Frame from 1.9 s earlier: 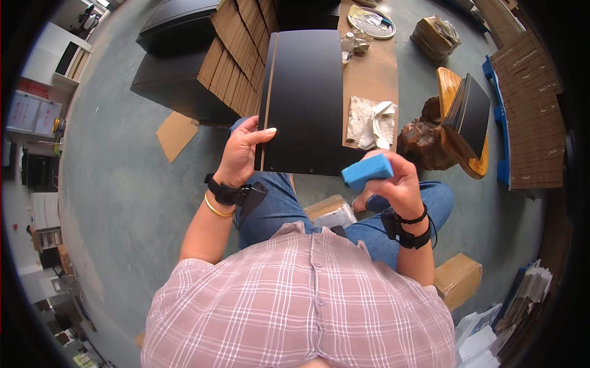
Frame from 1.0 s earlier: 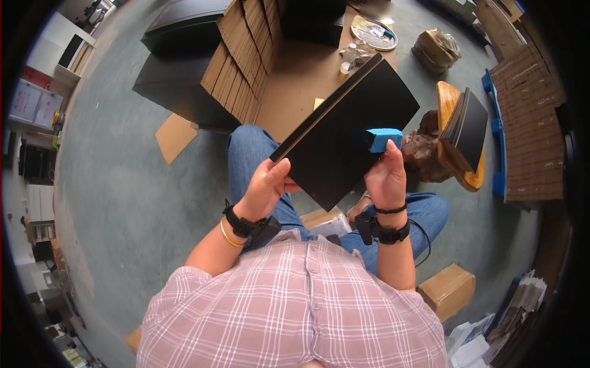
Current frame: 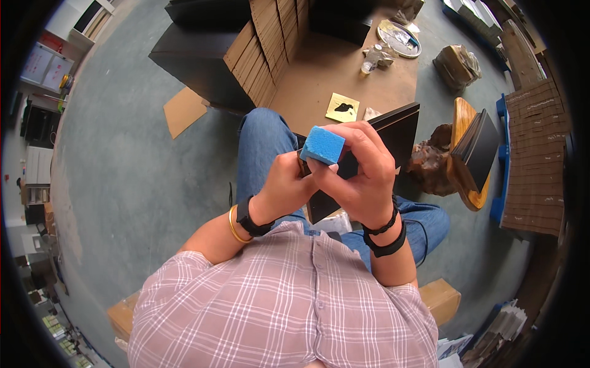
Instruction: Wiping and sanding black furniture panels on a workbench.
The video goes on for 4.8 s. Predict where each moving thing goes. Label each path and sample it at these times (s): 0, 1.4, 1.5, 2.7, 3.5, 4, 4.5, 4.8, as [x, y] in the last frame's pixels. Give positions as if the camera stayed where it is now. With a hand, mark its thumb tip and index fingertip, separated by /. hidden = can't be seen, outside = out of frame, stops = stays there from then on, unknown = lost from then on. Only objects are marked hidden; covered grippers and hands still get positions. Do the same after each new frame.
black grooved panel: [392, 138] [349, 173] [349, 172] [336, 164] [335, 143] [302, 104] stops
blue sponge block: [323, 146] [379, 121] [382, 120] [406, 115] [430, 123] [377, 142] [350, 128] [350, 128]
left hand: [332, 168]/[326, 166] [323, 170]/[326, 160] [322, 170]/[325, 160] [294, 163]/[296, 158] [284, 142]/[292, 134] [263, 119]/[268, 113] stops
right hand: [319, 161]/[326, 134] [368, 131]/[378, 118] [370, 131]/[380, 118] [399, 119]/[404, 119] [435, 128]/[437, 108] [376, 145]/[378, 146] [348, 136]/[355, 135] [348, 135]/[357, 133]

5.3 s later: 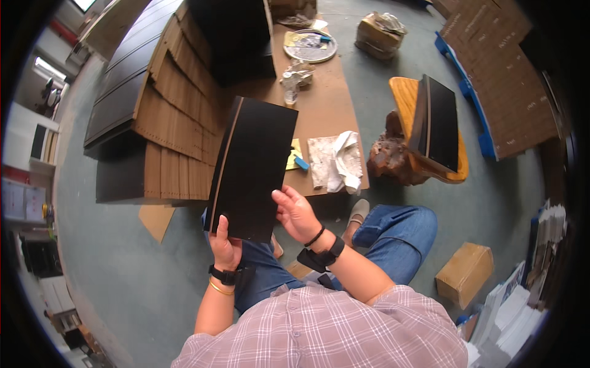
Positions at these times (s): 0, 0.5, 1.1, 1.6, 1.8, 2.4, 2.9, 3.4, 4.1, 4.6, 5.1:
black grooved panel: [253, 167] [430, 146] [448, 123] [441, 120] stops
black grooved panel: [122, 175] [122, 175] [122, 175] [122, 175] [122, 175] [122, 175] [125, 180] [132, 195] [229, 208] [260, 216] [269, 244]
white wiping cloth: [346, 160] [346, 160] [346, 160] [346, 160] [346, 160] [346, 160] [346, 160] [343, 157] [331, 152] [222, 214] [243, 169]
left hand: [219, 219]/[222, 206] [243, 226]/[253, 214] [204, 229]/[214, 224] [199, 226]/[206, 222] [174, 223]/[180, 219] [126, 195]/[134, 199] [126, 184]/[129, 187] [122, 213]/[127, 209] [210, 224]/[217, 216] [246, 227]/[247, 213] [255, 234]/[256, 233]
right hand: [282, 189]/[271, 186] [430, 154]/[429, 144] [450, 125]/[447, 124] [442, 130]/[449, 125] [450, 121]/[455, 115] [476, 232]/[450, 193] [493, 230]/[484, 199] [342, 168]/[346, 161] [338, 147]/[342, 149] [249, 237]/[231, 220] [260, 188]/[248, 171]

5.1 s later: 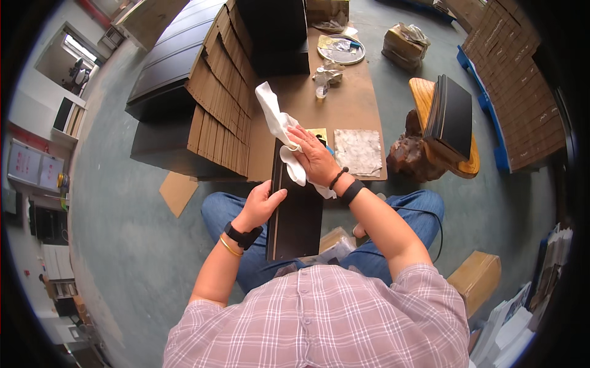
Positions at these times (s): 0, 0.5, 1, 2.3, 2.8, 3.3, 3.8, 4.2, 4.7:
black grooved panel: [297, 202] [287, 181] [260, 140] [268, 157] [275, 175] [288, 195] [270, 182] [250, 190] [267, 189]
white wiping cloth: [284, 133] [328, 156] [285, 177] [352, 196] [305, 207] [295, 178] [305, 179] [247, 162] [307, 184]
left hand: [285, 192]/[286, 194] [268, 180]/[270, 185] [250, 160]/[257, 165] [237, 160]/[253, 159] [259, 170]/[270, 178] [276, 185]/[287, 187] [275, 189]/[285, 201] [258, 186]/[282, 199] [284, 189]/[301, 201]
right hand: [295, 153]/[288, 135] [342, 148]/[344, 142] [270, 199]/[269, 175] [358, 180]/[347, 181] [310, 192]/[308, 166] [297, 152]/[305, 120] [310, 168]/[305, 147] [253, 176]/[241, 149] [311, 143]/[302, 144]

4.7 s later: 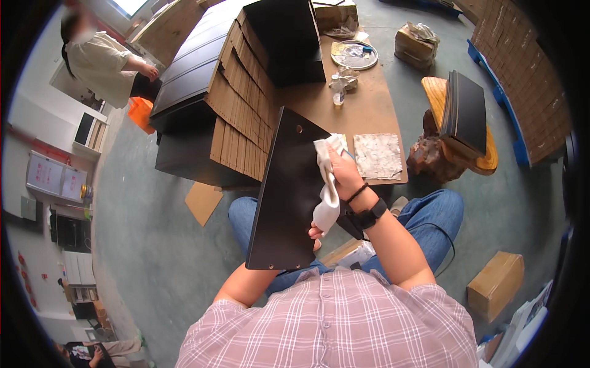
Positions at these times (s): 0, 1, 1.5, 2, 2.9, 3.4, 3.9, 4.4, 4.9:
black grooved panel: [288, 191] [285, 152] [276, 134] [266, 141] [303, 158] [285, 148] [294, 164] [285, 156] [274, 180]
white wiping cloth: [327, 187] [326, 190] [266, 181] [277, 189] [320, 145] [328, 219] [386, 161] [376, 155] [381, 149]
left hand: [305, 192]/[322, 203] [271, 172]/[275, 190] [269, 174]/[279, 185] [256, 170]/[273, 183] [283, 185]/[284, 204] [262, 172]/[273, 189] [266, 174]/[284, 176] [263, 177]/[277, 171] [266, 206]/[264, 188]
right hand: [330, 147]/[321, 149] [342, 166]/[350, 160] [287, 202]/[283, 171] [306, 211]/[299, 190] [332, 114]/[331, 119] [343, 199]/[342, 200] [386, 153]/[396, 145] [370, 164]/[378, 155] [355, 167]/[358, 159]

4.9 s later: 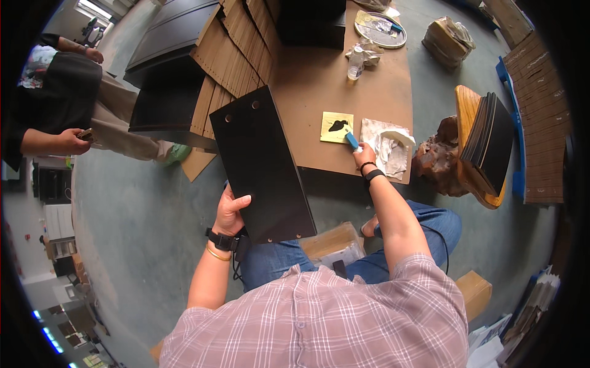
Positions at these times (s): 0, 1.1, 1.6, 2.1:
blue sponge block: [352, 141] [320, 121] [268, 155] [266, 129]
black grooved panel: [263, 167] [269, 183] [261, 198] hidden
left hand: [250, 199]/[250, 175] [252, 205]/[254, 186] [244, 211]/[248, 199] unknown
right hand: [354, 152]/[358, 144] [341, 113]/[342, 102] [305, 125]/[304, 109] [299, 115]/[296, 98]

